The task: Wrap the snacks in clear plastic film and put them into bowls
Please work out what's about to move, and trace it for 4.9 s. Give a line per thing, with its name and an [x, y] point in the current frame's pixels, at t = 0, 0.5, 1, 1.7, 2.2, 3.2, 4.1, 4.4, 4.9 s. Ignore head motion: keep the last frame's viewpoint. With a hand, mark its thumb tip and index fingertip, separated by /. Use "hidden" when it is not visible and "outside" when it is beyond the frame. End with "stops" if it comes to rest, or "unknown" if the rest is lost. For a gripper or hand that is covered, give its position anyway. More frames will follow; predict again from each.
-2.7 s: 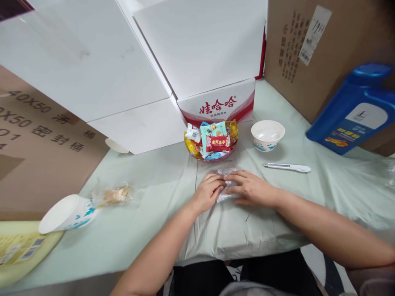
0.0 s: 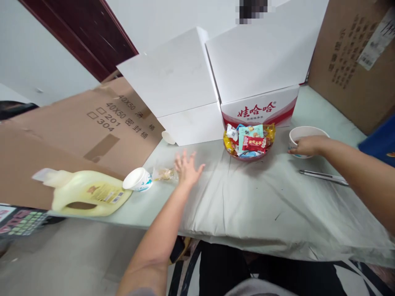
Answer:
clear plastic film sheet: [164, 174] [183, 170] [241, 187] [240, 191] [228, 193] [236, 208] [237, 197] [238, 198] [233, 197]
gold snack packet: [165, 174] [185, 174] [240, 186] [239, 189] [230, 191] [234, 191] [253, 128] [259, 132] [258, 132]
white utility knife: [324, 177] [324, 177] [324, 177] [330, 186] [335, 194] stops
left hand: [203, 164]/[196, 154] [187, 175]/[189, 170] [239, 179]/[240, 178] [233, 179]/[233, 174] [198, 190]/[198, 186] [229, 202]/[232, 187] [250, 134]/[247, 120] [252, 143]/[251, 134] [209, 180]/[209, 173]
right hand: [288, 151]/[295, 147] [288, 149]/[296, 146] [295, 145]/[299, 139] [255, 193]/[243, 188] [306, 191]/[298, 188] [247, 196]/[241, 174] [247, 199]/[246, 178] [248, 199]/[248, 177] [251, 199]/[252, 175]

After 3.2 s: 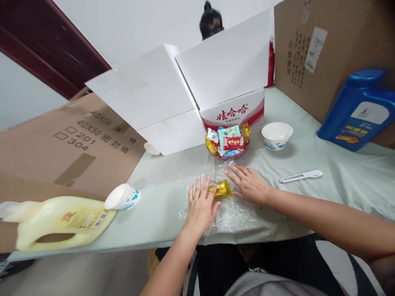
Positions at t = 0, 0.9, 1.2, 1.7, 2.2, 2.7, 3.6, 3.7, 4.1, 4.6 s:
clear plastic film sheet: [223, 206] [224, 194] [226, 195] [221, 196] [230, 200] [229, 190] [229, 189] [228, 189] [230, 192] [229, 198]
gold snack packet: [221, 190] [230, 129] [235, 132] stops
left hand: [217, 201]/[218, 187] [228, 135]/[223, 123] [230, 143]/[228, 135] [197, 184]/[196, 178] [200, 232]/[203, 235] [204, 188]/[202, 184] [227, 204]/[228, 187] [229, 206]/[228, 187] [229, 212]/[229, 189] [203, 222]/[207, 211]
right hand: [233, 192]/[225, 173] [234, 195]/[231, 176] [235, 195]/[233, 175] [238, 195]/[236, 172] [265, 214]/[262, 220] [259, 184]/[257, 188] [252, 182]/[254, 169] [253, 189]/[251, 170] [258, 190]/[252, 182] [263, 214]/[258, 209]

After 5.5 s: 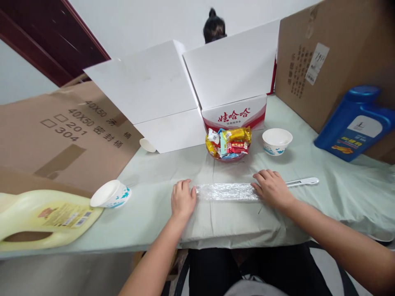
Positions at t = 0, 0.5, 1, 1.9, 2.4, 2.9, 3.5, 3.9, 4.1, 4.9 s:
clear plastic film sheet: [225, 192] [231, 200] [245, 190] [247, 192] [240, 192] [241, 185] [240, 184] [243, 167] [271, 133] hidden
red snack packet: [238, 147] [238, 147] [238, 147] [238, 147] [238, 147] [238, 147] [238, 147] [238, 147] [238, 147] [240, 169]
left hand: [194, 188]/[193, 181] [225, 209]/[225, 196] [238, 218]/[254, 212] [238, 184]/[238, 184] [235, 183]/[238, 179] [232, 187]/[240, 175] [237, 189]/[239, 187] [227, 177]/[228, 178] stops
right hand: [252, 184]/[253, 179] [261, 232]/[252, 208] [262, 210]/[251, 214] [246, 173]/[244, 166] [249, 202]/[249, 202] [243, 178]/[241, 177] [242, 185]/[239, 180] [249, 168]/[244, 170] [274, 135]/[269, 134] [250, 179]/[241, 169]

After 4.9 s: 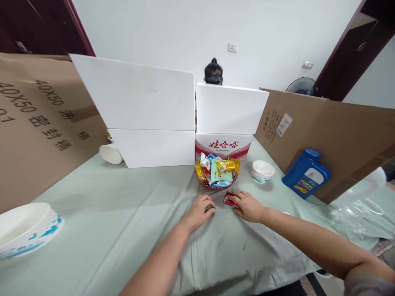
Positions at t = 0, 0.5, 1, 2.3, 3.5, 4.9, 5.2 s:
red bowl of assorted snacks: [217, 173] [217, 173] [224, 174] [233, 174] [264, 157] [259, 146] [259, 146]
red snack packet: [231, 200] [222, 177] [232, 178] [243, 178] [263, 144] stops
right hand: [236, 210]/[228, 199] [224, 189]/[221, 177] [236, 189]/[230, 178] [247, 180]/[246, 176] [267, 165]/[267, 166] [175, 211]/[170, 213] [175, 210]/[172, 214]

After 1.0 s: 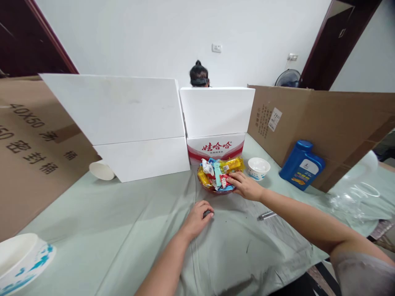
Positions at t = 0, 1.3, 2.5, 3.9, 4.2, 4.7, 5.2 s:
red bowl of assorted snacks: [220, 176] [230, 174] [259, 153] [253, 142] stops
red snack packet: [227, 179] [239, 178] [256, 141] stops
white paper bowl with teal pattern: [102, 170] [102, 170] [102, 170] hidden [103, 170] [122, 192] [136, 241]
white square bowl: hidden hidden hidden [58, 162] [58, 162] [58, 162] [81, 167]
bunch of film-wrapped colorful snacks: hidden hidden hidden [60, 154] [60, 154] [60, 154] [78, 161]
right hand: [233, 190]/[226, 179] [243, 179]/[242, 176] [263, 161]/[263, 162] [174, 221]/[168, 224] [173, 220]/[170, 224] [174, 221]/[169, 213] [164, 242]/[164, 207]

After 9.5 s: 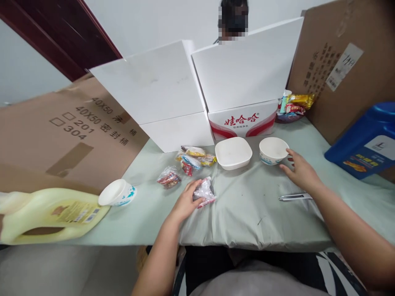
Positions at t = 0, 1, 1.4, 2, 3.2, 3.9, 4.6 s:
white utility knife: [296, 197] [259, 204] [296, 185] stops
dark snack packet with red edge: [204, 193] [241, 202] [243, 201] [244, 183] [241, 183] [228, 170] [232, 149]
clear plastic film sheet: [204, 192] [241, 201] [243, 200] [236, 181] [239, 198] [235, 202] [242, 202]
left hand: [202, 198]/[202, 181] [240, 212]/[238, 189] [242, 209]/[238, 193] [207, 182]/[204, 181] [228, 205]/[234, 205] [223, 166]/[223, 166] [238, 203]/[241, 187]
right hand: [280, 165]/[284, 151] [265, 205]/[257, 203] [257, 206]/[251, 187] [270, 175]/[266, 172] [253, 186]/[250, 183] [253, 191]/[251, 181] [255, 211]/[252, 184]

